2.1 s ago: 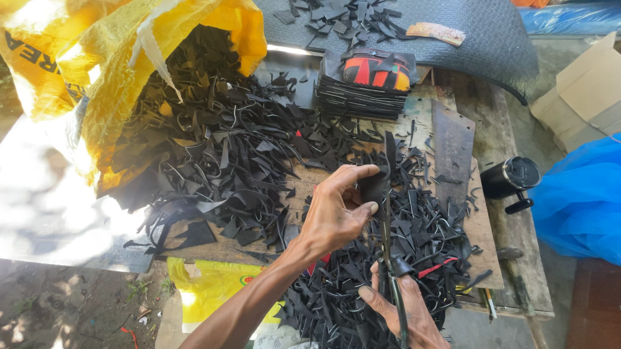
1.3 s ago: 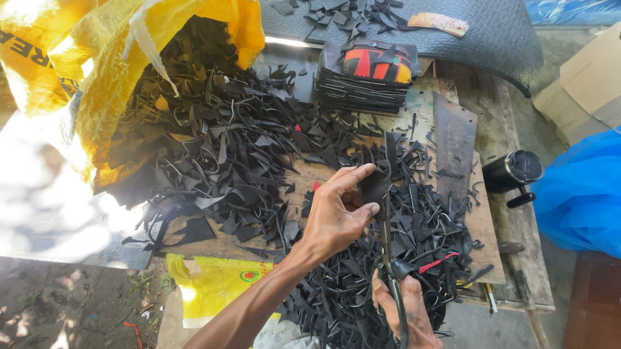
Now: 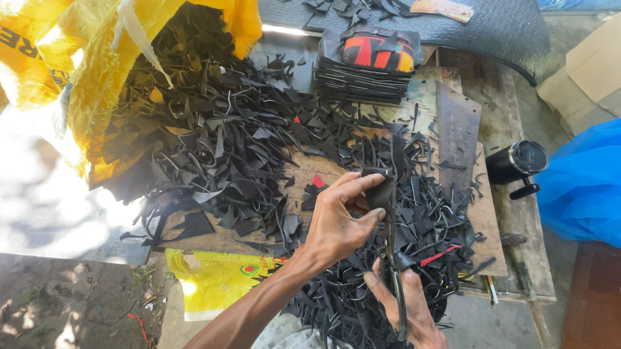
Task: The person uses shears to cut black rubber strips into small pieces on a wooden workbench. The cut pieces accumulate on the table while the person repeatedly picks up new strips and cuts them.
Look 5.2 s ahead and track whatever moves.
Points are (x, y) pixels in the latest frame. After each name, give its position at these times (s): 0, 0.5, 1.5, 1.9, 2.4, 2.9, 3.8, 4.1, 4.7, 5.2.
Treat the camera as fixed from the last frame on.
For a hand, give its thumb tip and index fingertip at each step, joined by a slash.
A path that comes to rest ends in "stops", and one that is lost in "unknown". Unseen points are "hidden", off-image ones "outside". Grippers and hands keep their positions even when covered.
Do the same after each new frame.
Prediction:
large shears with dark handles: (391, 244) (391, 247) (392, 253) (393, 253) (393, 255) (391, 258) (395, 266) (394, 268) (396, 264) (401, 259)
wide black rubber piece: (380, 192) (379, 191) (381, 195) (384, 196) (383, 198) (381, 203) (381, 222) (381, 223) (385, 229) (348, 212)
left hand: (380, 211)/(381, 177) (378, 205)/(377, 175) (379, 208)/(377, 177) (381, 210)/(379, 178) (380, 212)/(379, 181) (380, 212)/(380, 184) (381, 231)/(380, 205) (381, 232)/(380, 207) (383, 239)/(384, 217) (358, 222)/(357, 207)
right hand: (372, 277)/(376, 276) (374, 275)/(376, 279) (380, 284)/(380, 284) (382, 283)/(380, 287) (382, 284)/(384, 299) (378, 284)/(381, 301) (385, 290)/(382, 296) (381, 287)/(381, 302) (382, 290)/(382, 294) (384, 289)/(386, 295)

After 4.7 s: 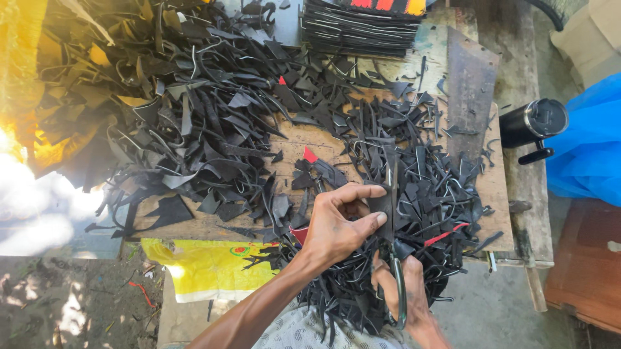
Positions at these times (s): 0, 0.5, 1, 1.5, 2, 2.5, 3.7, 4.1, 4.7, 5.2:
large shears with dark handles: (393, 240) (399, 235) (466, 235) (448, 200) (458, 179) (436, 194) (386, 252) (397, 245) (389, 248) (387, 253)
wide black rubber piece: (383, 207) (341, 190) hidden hidden hidden hidden hidden hidden hidden hidden
narrow black rubber piece: hidden hidden hidden (405, 211) (394, 223) (407, 239) (374, 164) (381, 171) (377, 163) (380, 164)
left hand: (381, 219)/(382, 194) (352, 200)/(351, 184) (390, 181)/(384, 167) (379, 209)/(383, 196) (380, 226)/(376, 213) (397, 246)/(392, 236) (368, 180)/(371, 143) (376, 192)/(382, 155) (374, 178)/(373, 141) (375, 181)/(379, 143)
right hand: (378, 268)/(378, 272) (380, 269)/(382, 273) (434, 254)/(427, 264) (417, 228)/(413, 233) (423, 222)/(424, 218) (422, 241)/(426, 238) (375, 287)/(381, 283) (384, 275)/(377, 279) (379, 277)/(379, 268) (376, 285)/(377, 282)

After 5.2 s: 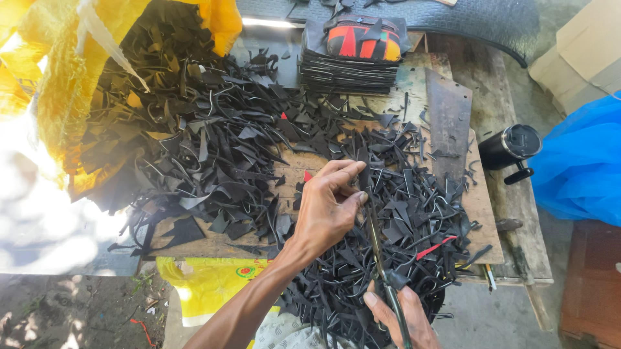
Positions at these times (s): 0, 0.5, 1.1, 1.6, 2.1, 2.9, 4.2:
large shears with dark handles: (380, 267) (380, 255) (380, 254) (380, 255) (380, 258) (407, 253) (378, 270)
narrow black rubber piece: (365, 181) (368, 191) (370, 194) (371, 194) (371, 197) (362, 183) (360, 178)
left hand: (361, 196)/(362, 164) (366, 207)/(367, 172) (369, 212)/(371, 177) (369, 211)/(369, 180) (371, 213)/(371, 182) (361, 200)/(360, 168) (358, 197)/(357, 160)
right hand: (371, 296)/(373, 295) (361, 290)/(365, 275) (367, 282)/(366, 281) (371, 287)/(367, 285) (374, 296)/(372, 298) (400, 285)/(385, 278) (374, 300)/(368, 297)

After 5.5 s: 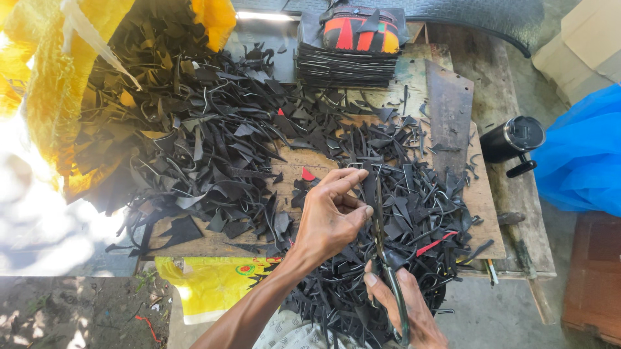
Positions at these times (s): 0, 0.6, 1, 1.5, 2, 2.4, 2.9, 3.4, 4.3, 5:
large shears with dark handles: (380, 250) (378, 253) (379, 254) (379, 254) (380, 256) (381, 258) (382, 256) (387, 251) (397, 244) (423, 250)
narrow black rubber piece: (369, 190) (366, 193) (366, 191) (366, 192) (366, 193) (367, 195) (369, 199) (377, 206) hidden hidden
red rubber piece: (294, 244) (294, 244) (294, 244) (294, 244) (294, 244) (294, 244) (294, 244) (294, 244) (294, 244) (318, 244)
left hand: (367, 212)/(368, 173) (364, 197)/(365, 181) (363, 205)/(364, 179) (363, 205)/(363, 180) (364, 207)/(364, 182) (366, 209)/(365, 183) (368, 213)/(369, 191) (375, 216)/(378, 196) (367, 212)/(361, 178) (314, 238)/(317, 225)
right hand: (367, 275)/(367, 276) (369, 278)/(369, 280) (369, 281)/(370, 282) (376, 291)/(372, 289) (378, 292)/(374, 290) (373, 287)/(379, 301) (372, 284)/(376, 292) (374, 275)/(374, 277) (383, 264)/(385, 287) (408, 270)/(407, 280)

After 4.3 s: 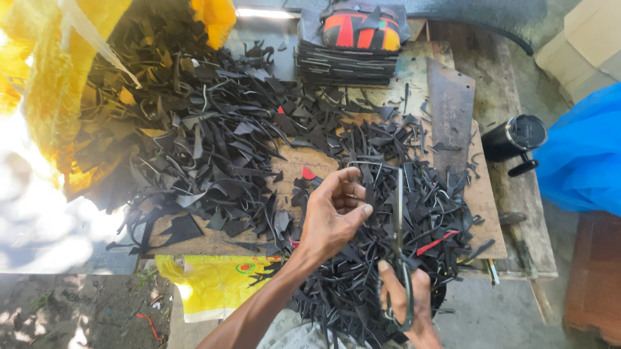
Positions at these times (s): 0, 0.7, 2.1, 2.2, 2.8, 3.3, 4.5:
large shears with dark handles: (399, 244) (424, 250) (378, 256) (378, 256) (378, 256) (379, 256) (380, 250)
red rubber piece: (295, 244) (319, 244) (354, 183) (354, 184) (353, 186) (353, 187) (343, 184)
left hand: (368, 211)/(362, 178) (315, 238)/(318, 225) (364, 202)/(353, 174) (364, 201)/(354, 173) (364, 203)/(353, 176) (364, 204)/(352, 177) (343, 186)/(342, 169)
right hand: (384, 264)/(386, 286) (409, 270)/(408, 280) (365, 286)/(368, 284) (366, 285)/(368, 284) (367, 282)/(368, 285) (370, 282)/(371, 291) (366, 275)/(368, 284)

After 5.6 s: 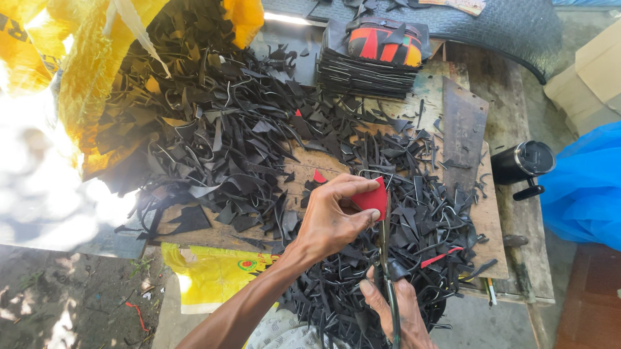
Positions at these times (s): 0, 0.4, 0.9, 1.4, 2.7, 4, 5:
large shears with dark handles: (383, 258) (384, 258) (385, 258) (387, 263) (394, 256) (397, 261) (409, 272)
red rubber piece: (373, 199) (372, 199) (374, 200) (374, 204) (383, 221) (391, 230) hidden
left hand: (373, 216)/(376, 185) (375, 215)/(376, 184) (377, 217)/(379, 185) (376, 220)/(377, 188) (386, 238)/(390, 207) (388, 223)/(391, 226) (319, 218)/(335, 208)
right hand: (364, 283)/(369, 276) (365, 279)/(369, 284) (372, 283)/(372, 284) (375, 292)/(373, 290) (380, 282)/(378, 282) (384, 285)/(382, 288) (393, 290)/(396, 307)

